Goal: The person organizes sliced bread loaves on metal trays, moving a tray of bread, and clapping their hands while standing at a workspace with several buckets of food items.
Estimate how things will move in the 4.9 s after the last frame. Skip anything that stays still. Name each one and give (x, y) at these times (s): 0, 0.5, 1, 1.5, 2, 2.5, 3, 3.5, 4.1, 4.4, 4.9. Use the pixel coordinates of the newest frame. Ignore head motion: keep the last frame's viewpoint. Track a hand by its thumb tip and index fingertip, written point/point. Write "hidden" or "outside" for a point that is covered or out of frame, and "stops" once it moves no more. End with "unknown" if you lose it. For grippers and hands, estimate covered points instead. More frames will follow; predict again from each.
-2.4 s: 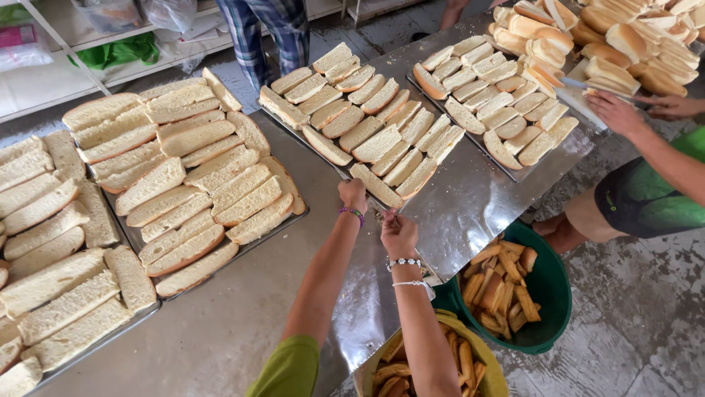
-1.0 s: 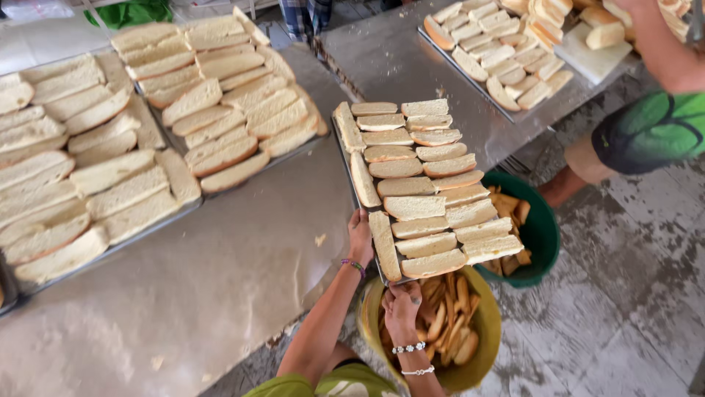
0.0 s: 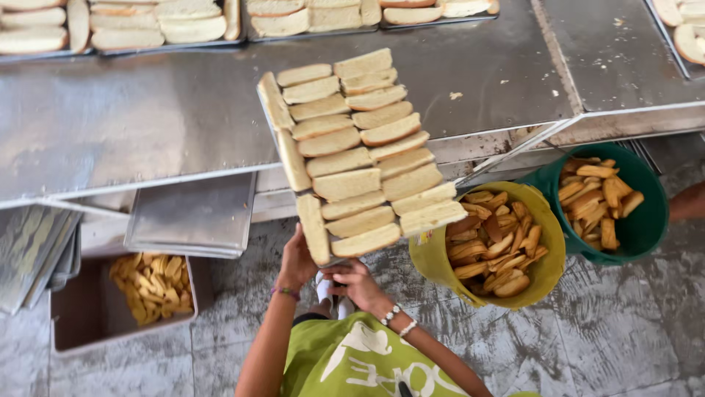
metal tray of sliced bread: (358, 154) (300, 165) (276, 177) (116, 195) outside outside outside outside hidden hidden hidden
left hand: (298, 222)/(320, 216) (245, 270)/(258, 251) (228, 270)/(241, 254) (56, 309)/(82, 280) outside outside outside (208, 238)/(237, 233) (383, 66)/(406, 65) (512, 30)/(526, 46) (556, 100)/(555, 75)
right hand: (337, 276)/(332, 258) (433, 217)/(425, 210) (396, 209)/(375, 200) (240, 229)/(238, 212) (113, 228)/(133, 209) (96, 227)/(120, 207) (103, 214)/(125, 199) (152, 219)/(170, 172) (455, 163)/(468, 142) (550, 94)/(564, 80) (667, 67)/(678, 69)

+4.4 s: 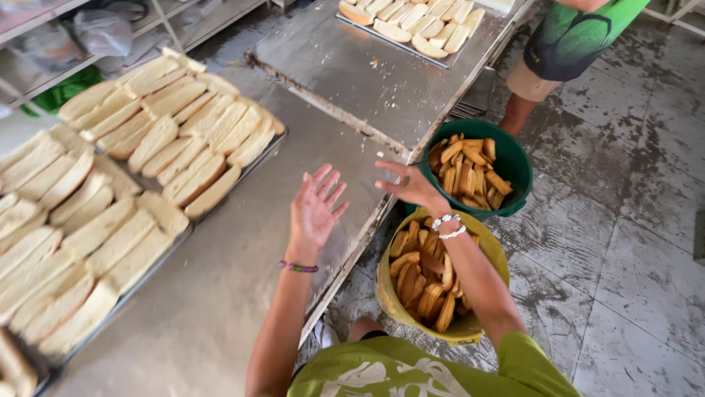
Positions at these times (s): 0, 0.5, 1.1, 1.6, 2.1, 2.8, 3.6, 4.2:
metal tray of sliced bread: (413, 20) (413, 20) (413, 20) (413, 20) (413, 20) (389, 71) (393, 96) (387, 187)
left hand: (306, 178)/(329, 169) (385, 159)/(368, 139) (387, 158)/(372, 142) (395, 140)/(378, 126) (391, 85)/(384, 78) (348, 106)/(347, 106) (341, 136)/(349, 130) (317, 270)/(320, 254)
right hand: (379, 183)/(379, 162) (430, 73)/(437, 68) (425, 63)/(436, 61) (422, 62)/(434, 59) (412, 90)/(422, 78) (453, 101)/(463, 92) (473, 105)/(461, 113) (467, 233)/(465, 237)

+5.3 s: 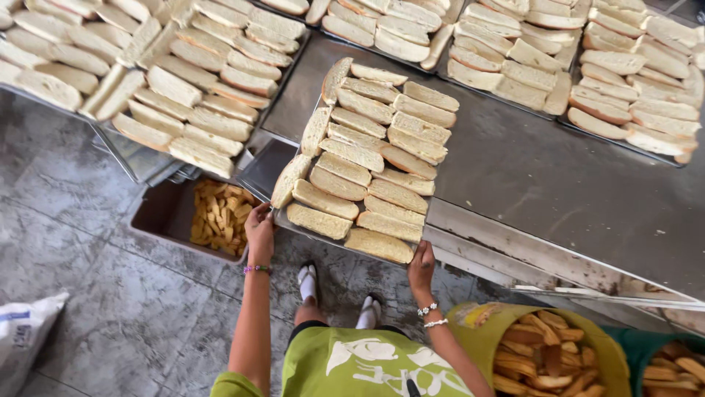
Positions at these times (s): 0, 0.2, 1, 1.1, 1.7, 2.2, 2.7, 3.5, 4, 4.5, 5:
metal tray of sliced bread: (369, 160) (350, 139) (332, 122) (333, 126) (337, 132) (339, 129) (337, 126) (338, 138) (373, 84) stops
left hand: (271, 211)/(271, 201) (253, 197)/(252, 191) (229, 185)/(226, 181) (233, 173)/(233, 168) (266, 150)/(272, 131) (307, 152)/(316, 135) (321, 140)/(326, 121) (354, 128)/(357, 117) (398, 100)/(407, 90) (497, 134)/(497, 126) unknown
right hand: (423, 242)/(417, 245) (405, 221)/(400, 230) (395, 206)/(387, 212) (398, 207)/(390, 207) (393, 204)/(386, 193) (395, 204)/(389, 196) (406, 183)/(409, 176) (421, 104)/(432, 93) (446, 104)/(452, 95) (437, 146)/(446, 130) (401, 138)/(397, 122)

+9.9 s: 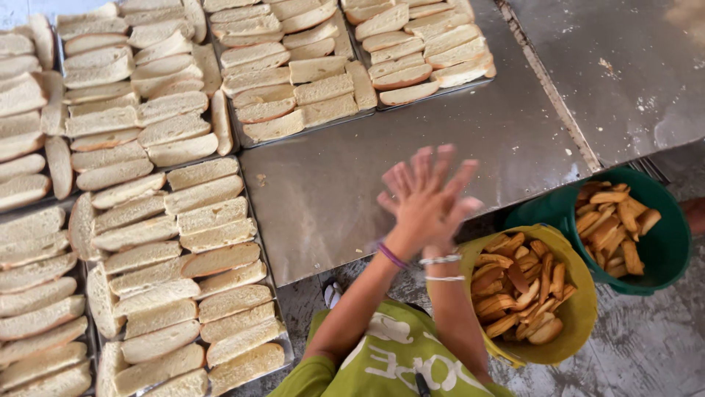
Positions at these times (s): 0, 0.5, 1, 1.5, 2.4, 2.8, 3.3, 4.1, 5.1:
left hand: (464, 206)/(461, 168) (592, 302)/(618, 231) (559, 249)/(546, 171) (504, 197)/(469, 144) (512, 206)/(492, 153) (489, 189)/(467, 145) (430, 185)/(409, 150) (533, 135)/(530, 115) (526, 57)/(525, 53)
right hand: (466, 184)/(424, 160) (417, 174)/(379, 155) (448, 167)/(413, 136) (499, 175)/(447, 145) (503, 175)/(462, 143) (535, 178)/(493, 144) (557, 206)/(524, 172) (586, 92)/(577, 86) (631, 71)/(632, 74)

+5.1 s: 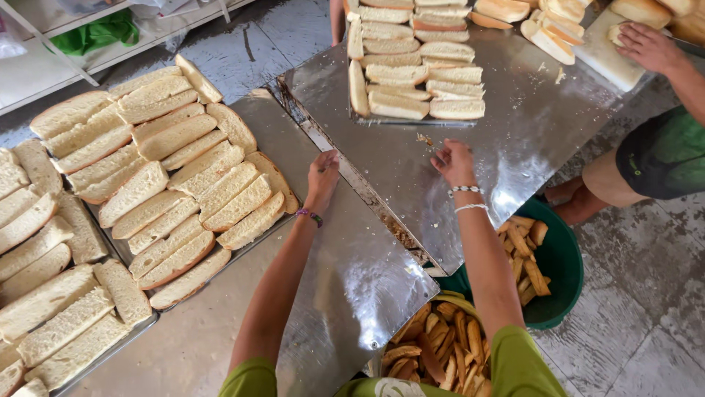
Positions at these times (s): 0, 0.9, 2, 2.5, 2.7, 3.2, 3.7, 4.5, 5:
metal tray of sliced bread: (414, 53) (417, 85) (393, 347) (392, 376) (390, 370) outside outside outside outside
left hand: (335, 160)/(336, 152) (339, 124)/(341, 135) outside/(283, 385) outside/(286, 389) outside/(286, 387) outside outside outside outside
right hand: (452, 137)/(455, 137) (517, 127)/(481, 143) outside outside outside outside outside outside outside

